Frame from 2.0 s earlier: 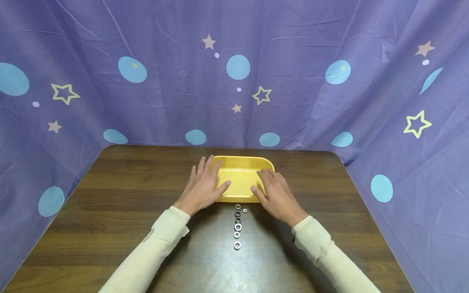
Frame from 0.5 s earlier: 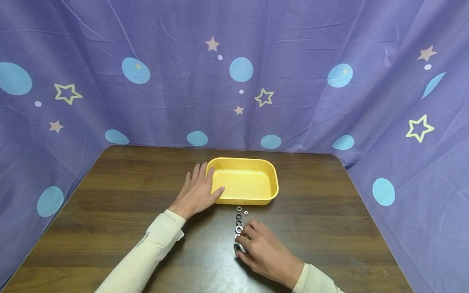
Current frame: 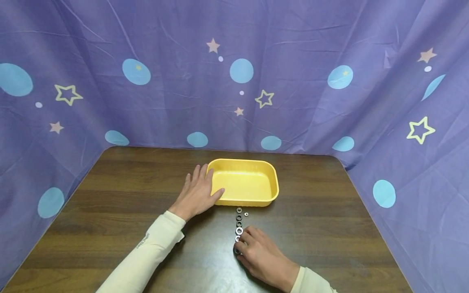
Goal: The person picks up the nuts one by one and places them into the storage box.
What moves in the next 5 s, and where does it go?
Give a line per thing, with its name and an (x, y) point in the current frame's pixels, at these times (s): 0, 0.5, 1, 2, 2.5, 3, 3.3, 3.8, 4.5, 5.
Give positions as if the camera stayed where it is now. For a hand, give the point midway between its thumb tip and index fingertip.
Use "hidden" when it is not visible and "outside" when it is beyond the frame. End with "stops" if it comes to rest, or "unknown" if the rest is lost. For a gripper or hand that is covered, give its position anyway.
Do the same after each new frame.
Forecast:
silver hex nut: (237, 251) hidden hidden (229, 179) stops
left hand: (212, 178) (212, 179) (212, 179) (212, 179) (212, 178) (212, 179) (213, 178) (212, 178) (215, 179) (220, 186)
right hand: (232, 253) (245, 244) (260, 211) (224, 180) (223, 181) (230, 179) (237, 180) (248, 176) (260, 175) (261, 177)

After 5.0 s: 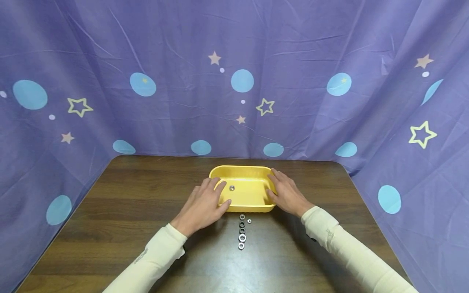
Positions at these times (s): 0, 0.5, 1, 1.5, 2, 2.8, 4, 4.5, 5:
left hand: (222, 191) (229, 200) (234, 213) (240, 226) (240, 236) (237, 252) (234, 249) stops

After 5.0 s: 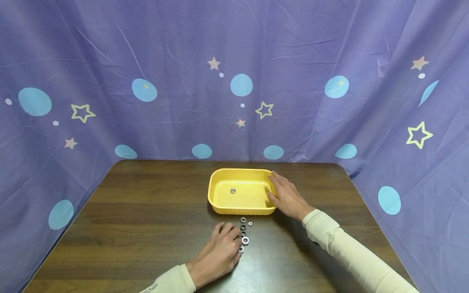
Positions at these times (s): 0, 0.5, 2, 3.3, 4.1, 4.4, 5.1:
silver hex nut: (241, 249) (228, 242) (246, 190) hidden (258, 192) stops
left hand: (235, 249) (220, 245) (238, 192) (252, 191) (234, 183) (221, 182) (208, 186)

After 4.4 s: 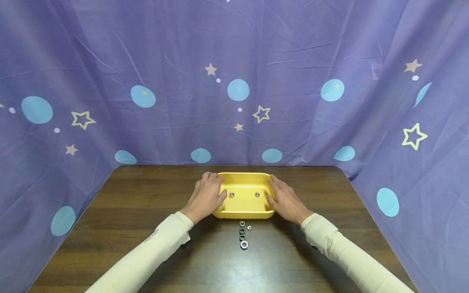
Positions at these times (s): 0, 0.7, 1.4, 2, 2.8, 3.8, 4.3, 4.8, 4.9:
large silver hex nut: (244, 244) (244, 244) (244, 244) (244, 244) (244, 244) (243, 244) (244, 245) (243, 237) (242, 233)
left hand: (220, 185) (207, 190) (208, 190) (209, 190) (209, 185) (211, 180) stops
right hand: (263, 188) (262, 188) (262, 190) (251, 205) (235, 232) (236, 245) (235, 245) (235, 236) (236, 233)

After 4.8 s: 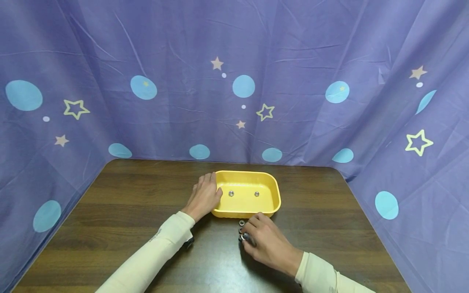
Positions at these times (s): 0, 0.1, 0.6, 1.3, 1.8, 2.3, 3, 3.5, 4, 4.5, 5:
large silver hex nut: (245, 237) (244, 233) (246, 211) (243, 189) (240, 181) (238, 188) (239, 191) stops
right hand: (237, 237) (238, 234) (241, 212) (238, 190) (235, 182) (236, 191) (236, 194) (232, 192) (236, 205) (237, 218) (235, 236)

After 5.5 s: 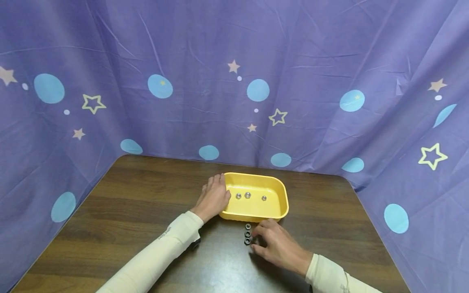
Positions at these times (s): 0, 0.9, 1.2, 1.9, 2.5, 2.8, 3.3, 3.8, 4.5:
black hex nut: (247, 242) (247, 242) (247, 242) (249, 242) (250, 249) (249, 249) (251, 238) (255, 218) (258, 199)
right hand: (246, 243) (244, 242) (243, 242) (244, 242) (244, 250) (244, 251) (246, 238) (250, 220) (253, 201)

